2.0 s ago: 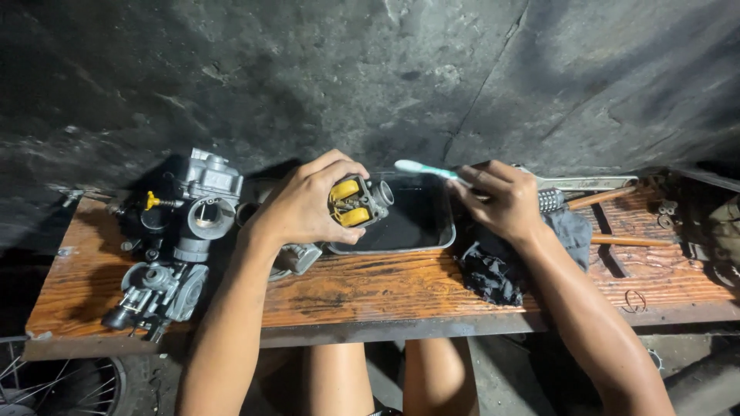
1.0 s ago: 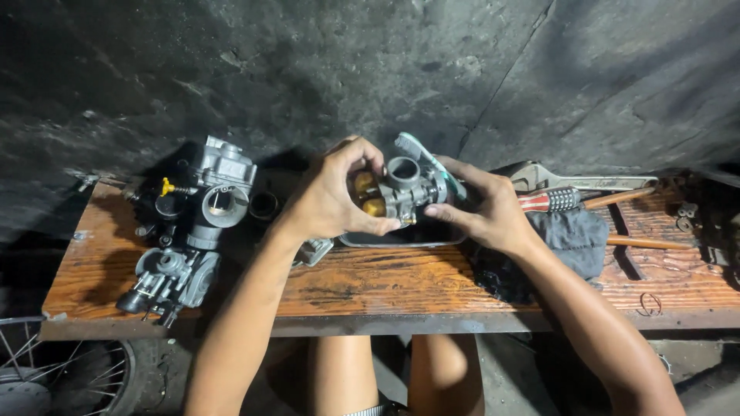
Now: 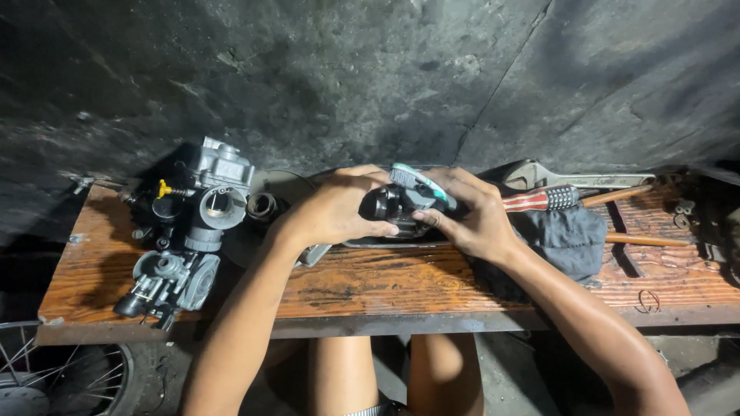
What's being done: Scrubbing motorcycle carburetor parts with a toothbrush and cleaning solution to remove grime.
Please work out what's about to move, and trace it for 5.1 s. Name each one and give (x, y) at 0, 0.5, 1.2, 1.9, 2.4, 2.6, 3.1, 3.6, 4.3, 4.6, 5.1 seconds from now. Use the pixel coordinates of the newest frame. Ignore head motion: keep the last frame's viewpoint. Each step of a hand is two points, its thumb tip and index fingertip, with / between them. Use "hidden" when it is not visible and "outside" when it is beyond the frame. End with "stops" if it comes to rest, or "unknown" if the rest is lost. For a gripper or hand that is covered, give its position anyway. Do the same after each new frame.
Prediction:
metal carburetor with yellow floats: (399, 207) (395, 207) (388, 199) (386, 200) stops
green and white toothbrush: (436, 192) (433, 187) (461, 186) (447, 189) (451, 185) (445, 192) (451, 185) (454, 183) (459, 187) (461, 192) (459, 198)
left hand: (392, 233)/(392, 191) (387, 234)/(381, 193) (376, 211)/(372, 173) (384, 214)/(378, 176) (385, 212)/(381, 178) (382, 211)/(379, 177) (377, 213)/(371, 176) (378, 211)/(371, 175) (380, 215)/(371, 175) stops
right hand: (414, 215)/(418, 183) (431, 201)/(431, 180) (475, 191)/(474, 179) (460, 188)/(459, 181) (461, 187)/(464, 179) (455, 193)/(454, 184) (472, 190)/(472, 182) (471, 189)/(469, 180) (472, 190)/(471, 184) (477, 194)/(477, 191) (472, 201)/(474, 198)

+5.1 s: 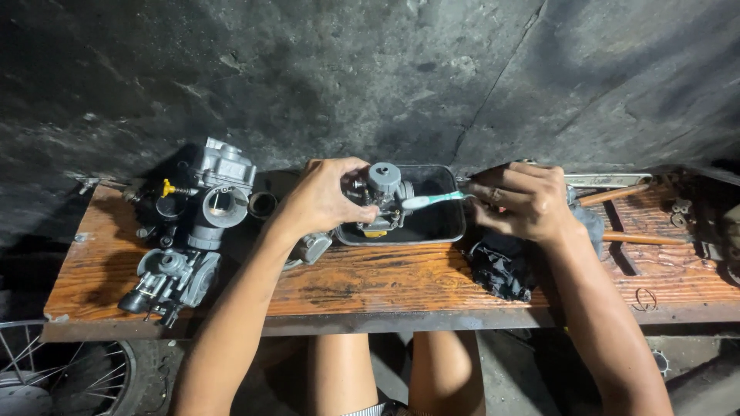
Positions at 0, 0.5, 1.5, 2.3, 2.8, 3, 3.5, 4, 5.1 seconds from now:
metal carburetor with yellow floats: (380, 199) (380, 198) (380, 199) (378, 197) (379, 200) (380, 199) (377, 198) (380, 198) (378, 177)
green and white toothbrush: (456, 196) (455, 179) (455, 192) (454, 182) (451, 191) (451, 197) (447, 190) (466, 171) (462, 178)
left hand: (377, 215)/(370, 176) (379, 216)/(372, 175) (376, 215)/(369, 174) (376, 215)/(370, 176) (379, 219)/(375, 177) (379, 218)/(374, 174) (375, 211)/(392, 157) (378, 201)/(390, 165) (376, 189)/(378, 144)
right hand: (468, 198)/(470, 196) (472, 183)/(470, 180) (466, 195)/(469, 192) (462, 186)/(468, 183) (463, 194)/(465, 189) (459, 201)/(465, 194) (455, 193)/(456, 188) (475, 177)/(477, 170) (479, 184)/(489, 185)

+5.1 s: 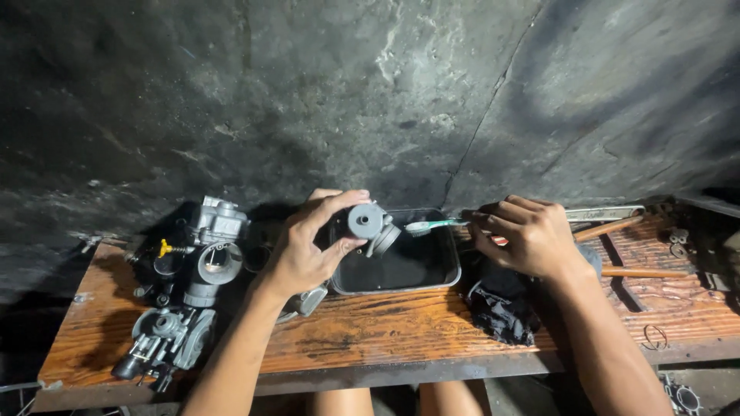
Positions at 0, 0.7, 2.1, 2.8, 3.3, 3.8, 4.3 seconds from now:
metal carburetor with yellow floats: (368, 230) (383, 233) (369, 247) stops
green and white toothbrush: (452, 223) (443, 230) (429, 252) (432, 244) (431, 250) stops
left hand: (366, 241)/(366, 198) (366, 249)/(384, 228) (364, 236)/(373, 211) stops
right hand: (470, 229)/(479, 229) (458, 235)/(468, 236) (450, 254)/(458, 258) (447, 244)/(459, 251) (442, 250)/(457, 257) stops

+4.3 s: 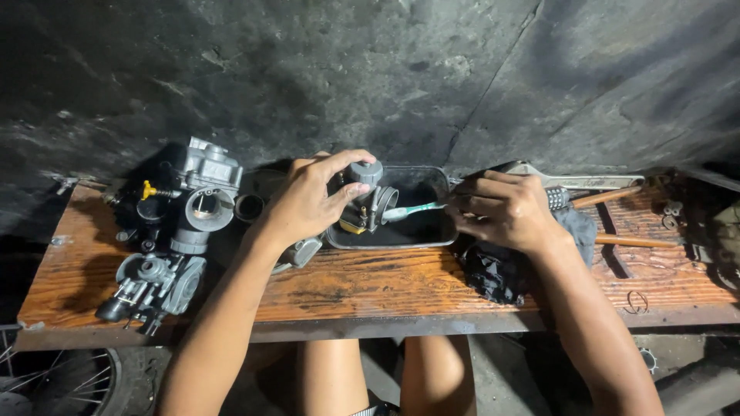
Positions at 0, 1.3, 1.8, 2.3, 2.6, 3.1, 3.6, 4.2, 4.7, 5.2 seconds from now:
green and white toothbrush: (432, 207) (447, 203) (440, 209) (440, 207) (434, 203) (430, 198) (431, 197) (432, 198) (436, 195) (436, 201)
right hand: (447, 208)/(460, 213) (456, 208)/(478, 208) (449, 215)/(474, 217) (449, 208)/(467, 212) (449, 205)/(464, 208) (447, 206)/(462, 213) (451, 204)/(466, 210) (450, 203)/(464, 211) (456, 196)/(468, 204) (448, 203)/(478, 214)

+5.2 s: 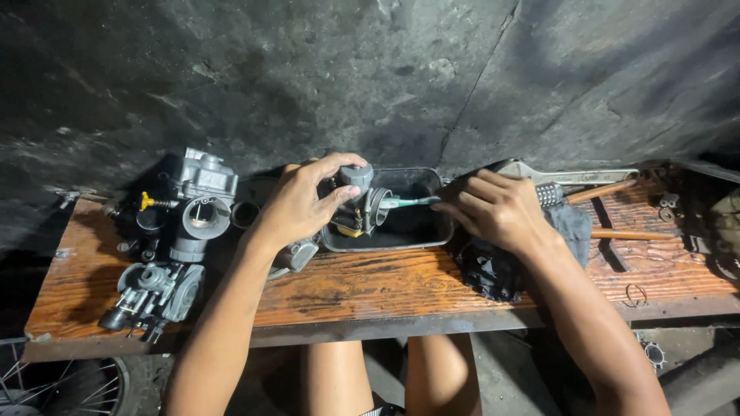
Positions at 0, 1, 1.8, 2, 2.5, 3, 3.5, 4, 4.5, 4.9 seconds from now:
green and white toothbrush: (428, 201) (427, 203) (421, 212) (423, 198) (436, 199) (440, 187) (434, 189) (427, 185) (407, 191) (397, 190)
left hand: (359, 185)/(369, 159) (356, 189)/(366, 161) (360, 186)/(364, 157) (360, 185)/(365, 158) (354, 189)/(361, 159) (339, 192)/(352, 163) (355, 200)/(363, 153) (351, 201)/(360, 167) (344, 198)/(359, 161) (342, 199)/(344, 169)
right hand: (440, 203)/(470, 212) (442, 206)/(456, 211) (434, 218)/(444, 218) (433, 206)/(449, 209) (447, 197)/(471, 200) (451, 189)/(462, 185) (445, 191)/(459, 195) (427, 203)/(434, 192) (429, 202)/(431, 199) (411, 195)/(421, 193)

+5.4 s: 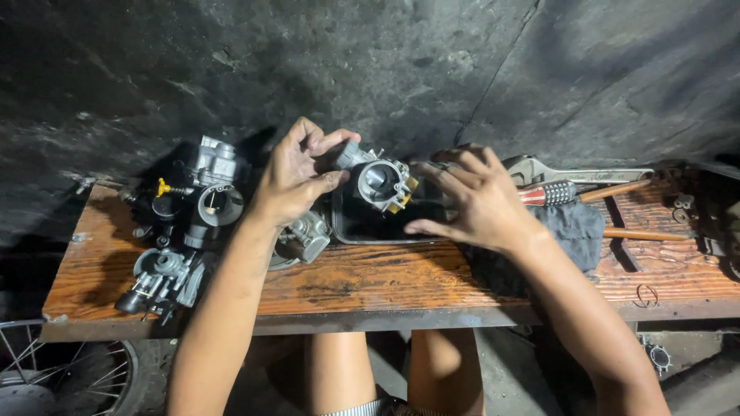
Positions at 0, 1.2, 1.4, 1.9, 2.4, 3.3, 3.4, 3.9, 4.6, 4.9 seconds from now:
metal carburetor with yellow floats: (377, 180) (392, 167) (386, 182) (389, 182) (388, 189) (383, 204) (385, 202) (376, 200) (368, 197) (368, 195)
green and white toothbrush: hidden (454, 188) (453, 190) (449, 198) (445, 205) (438, 208) (435, 205) (443, 205) (455, 170) (467, 179)
left hand: (345, 171)/(316, 148) (365, 196)/(361, 142) (350, 187)/(363, 144) (352, 188)/(364, 141) (357, 199)/(373, 151) (378, 242)/(390, 161) (380, 244)/(391, 164) (376, 233)/(377, 155) (360, 233)/(362, 142) (361, 228)/(359, 139)
right hand: (407, 229)/(419, 172) (426, 191)/(436, 141) (431, 195)/(420, 173) (429, 201)/(427, 167) (420, 211)/(429, 189) (401, 214)/(418, 165) (400, 214)/(414, 169) (441, 178)/(445, 162) (474, 181)/(483, 177) (482, 189)/(486, 175)

